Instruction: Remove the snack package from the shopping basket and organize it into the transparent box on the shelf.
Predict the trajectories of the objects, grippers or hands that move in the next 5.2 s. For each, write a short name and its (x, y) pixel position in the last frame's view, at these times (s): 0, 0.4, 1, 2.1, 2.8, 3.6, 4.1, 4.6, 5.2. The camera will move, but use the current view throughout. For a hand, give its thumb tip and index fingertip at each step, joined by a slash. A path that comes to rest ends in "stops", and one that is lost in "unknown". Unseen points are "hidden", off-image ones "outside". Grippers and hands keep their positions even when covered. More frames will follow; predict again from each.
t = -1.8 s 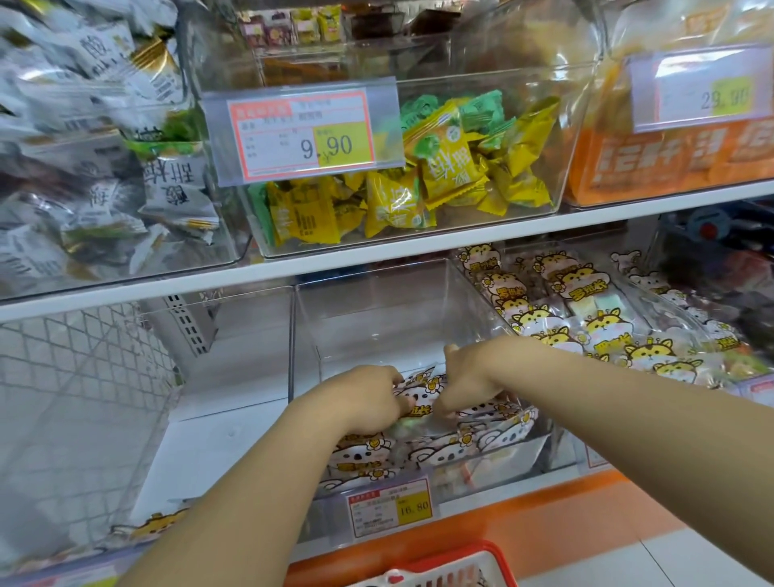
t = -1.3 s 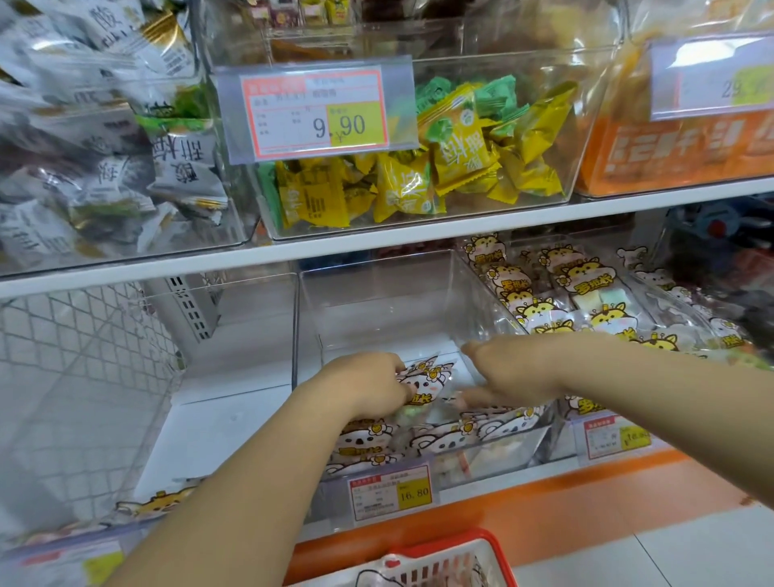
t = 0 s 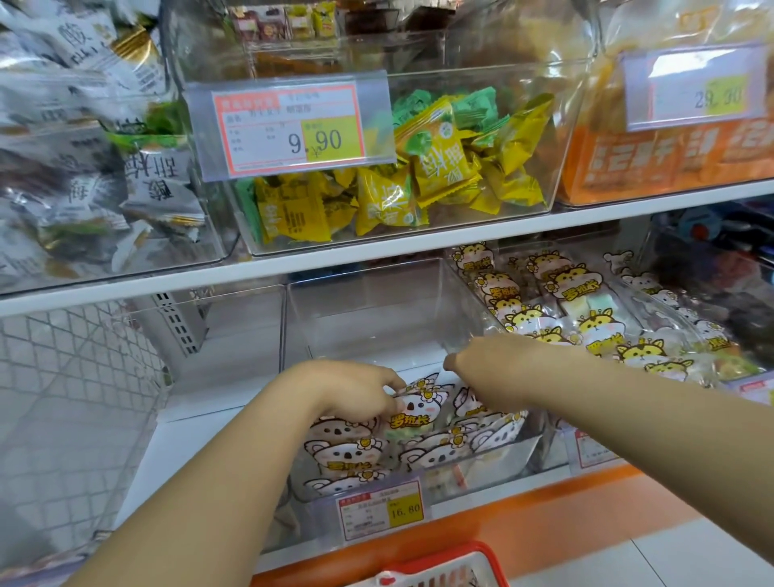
koala snack packet: (415, 409) (413, 407) (414, 411) (412, 395) (417, 386) (420, 393) (424, 403) (420, 389) (424, 396)
left hand: (405, 404)/(403, 386) (410, 411)/(405, 388) (407, 434)/(400, 396) (382, 391)/(386, 392) (407, 416)/(405, 412) (432, 393)/(424, 406) (424, 398)/(418, 393) (384, 382)/(396, 397) (399, 385)/(410, 397)
right hand: (488, 382)/(456, 372) (420, 433)/(398, 386) (413, 430)/(401, 387) (428, 386)/(422, 389) (426, 385)/(413, 369) (423, 403)/(419, 390) (473, 395)/(456, 400) (469, 391)/(458, 396) (475, 392)/(463, 400)

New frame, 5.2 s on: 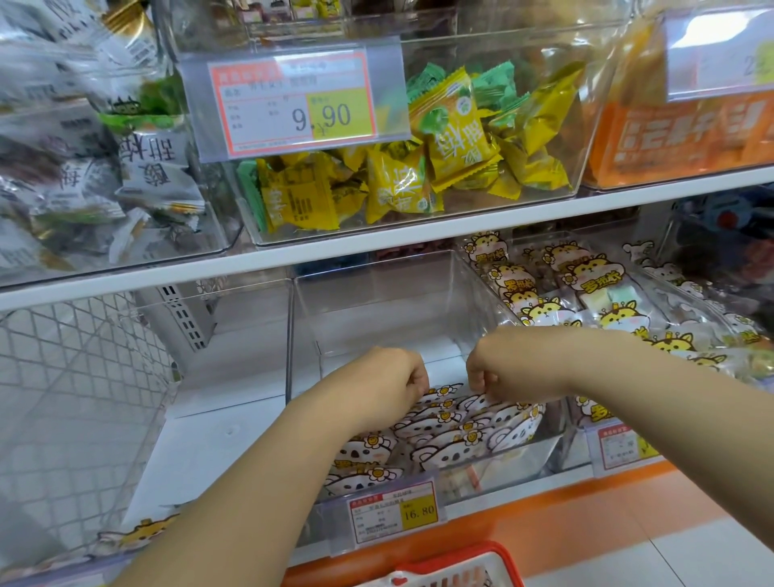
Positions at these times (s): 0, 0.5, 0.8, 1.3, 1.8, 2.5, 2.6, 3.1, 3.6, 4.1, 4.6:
left hand: (411, 382)/(423, 394) (418, 383)/(428, 386) (422, 377)/(426, 362) outside outside outside outside outside outside outside outside
right hand: (490, 389)/(478, 398) (487, 391)/(469, 387) (480, 381)/(460, 372) outside outside outside outside outside outside outside outside

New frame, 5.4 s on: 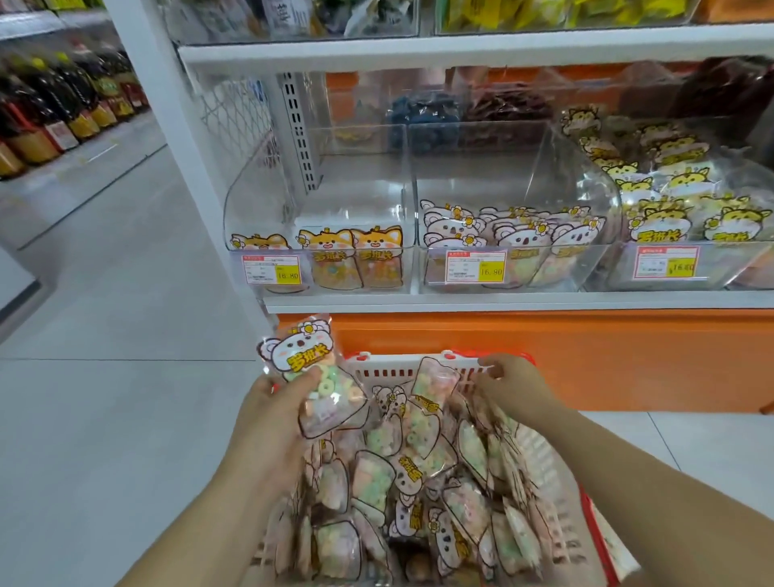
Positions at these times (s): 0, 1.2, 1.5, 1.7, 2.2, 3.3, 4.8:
koala snack packet: (317, 378) (344, 396) (372, 393) (372, 391) (389, 373) (514, 167) (452, 206)
koala snack packet: (433, 385) (446, 334) (433, 354) (395, 383) (393, 370) hidden hidden
left hand: (321, 375)/(321, 368) (354, 380)/(329, 375) (376, 367)/(355, 363) (362, 370)/(370, 367) (420, 384)/(379, 348) (473, 222)/(515, 115) (451, 212)/(448, 183)
right hand: (474, 377)/(480, 363) (466, 343)/(463, 288) (452, 364)/(454, 344) (407, 397)/(426, 377) (394, 412)/(421, 382) (504, 217)/(504, 138) (455, 228)/(463, 211)

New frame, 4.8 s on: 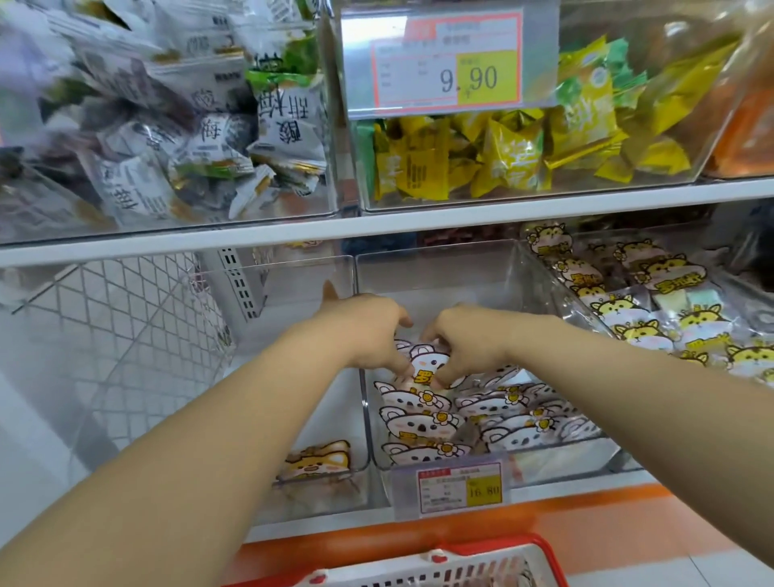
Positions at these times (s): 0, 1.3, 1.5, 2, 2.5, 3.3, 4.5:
left hand: (420, 375)/(412, 325) (390, 357)/(390, 355) (391, 350)/(394, 353) (390, 346)/(395, 358) (387, 352)/(391, 364) (394, 356)/(399, 370) (382, 351)/(398, 353)
right hand: (427, 390)/(434, 360) (417, 398)/(400, 354) (417, 400)/(399, 356) (421, 400)/(410, 376) (450, 328)/(453, 333) (457, 359)/(470, 383) (431, 350)/(428, 363)

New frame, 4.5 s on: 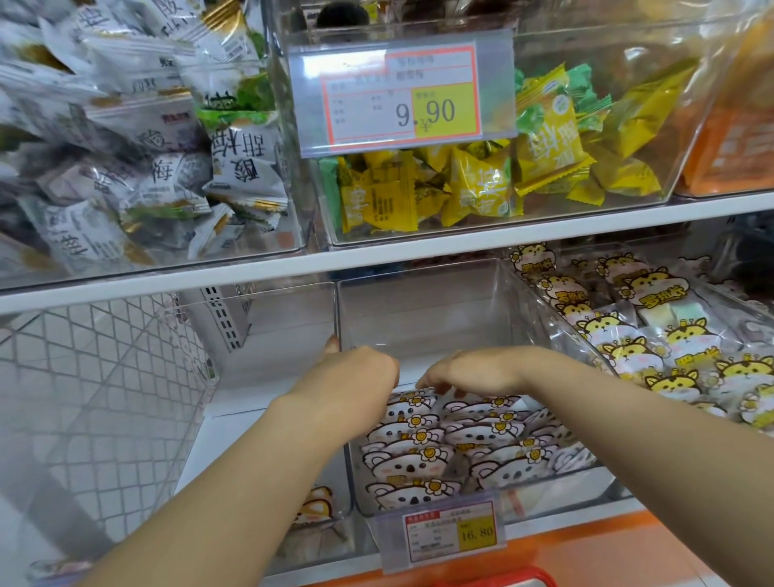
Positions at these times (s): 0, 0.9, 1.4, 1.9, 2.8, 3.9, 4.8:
left hand: (366, 382)/(383, 382) (407, 412)/(417, 373) outside outside outside outside outside
right hand: (418, 377)/(416, 390) (458, 402)/(445, 389) outside outside outside outside outside

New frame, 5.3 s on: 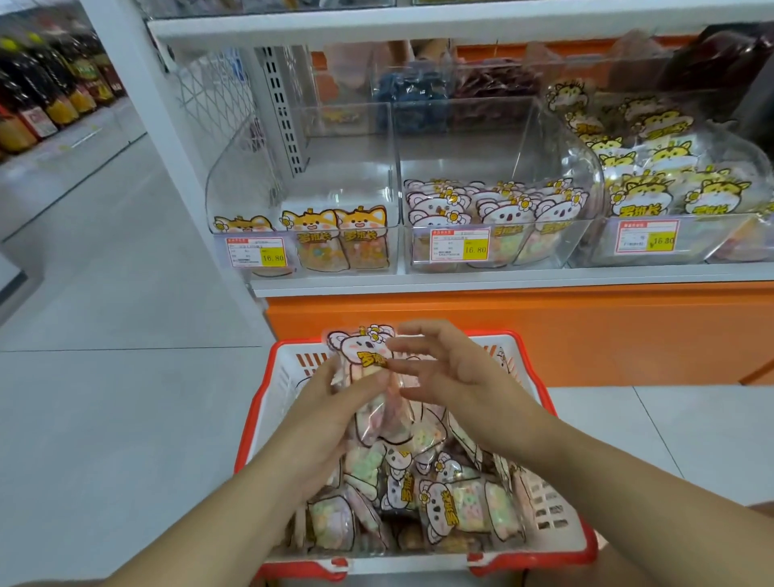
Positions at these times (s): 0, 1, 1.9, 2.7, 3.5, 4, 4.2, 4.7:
koala snack packet: (374, 382) (459, 260) (543, 112) (522, 179) (516, 196) (517, 193) stops
left hand: (398, 372)/(346, 337) (464, 249)/(432, 253) (522, 139)/(547, 69) (518, 197)/(497, 181) (491, 192)/(486, 204) (500, 172)/(481, 197) (488, 180)/(472, 201) (497, 197)/(496, 200)
right hand: (417, 379)/(393, 336) (466, 286)/(457, 266) (535, 143)/(527, 57) (536, 177)/(520, 163) (529, 206)/(507, 187) (544, 183)/(503, 183) (540, 179)/(501, 180) (531, 193)/(523, 168)

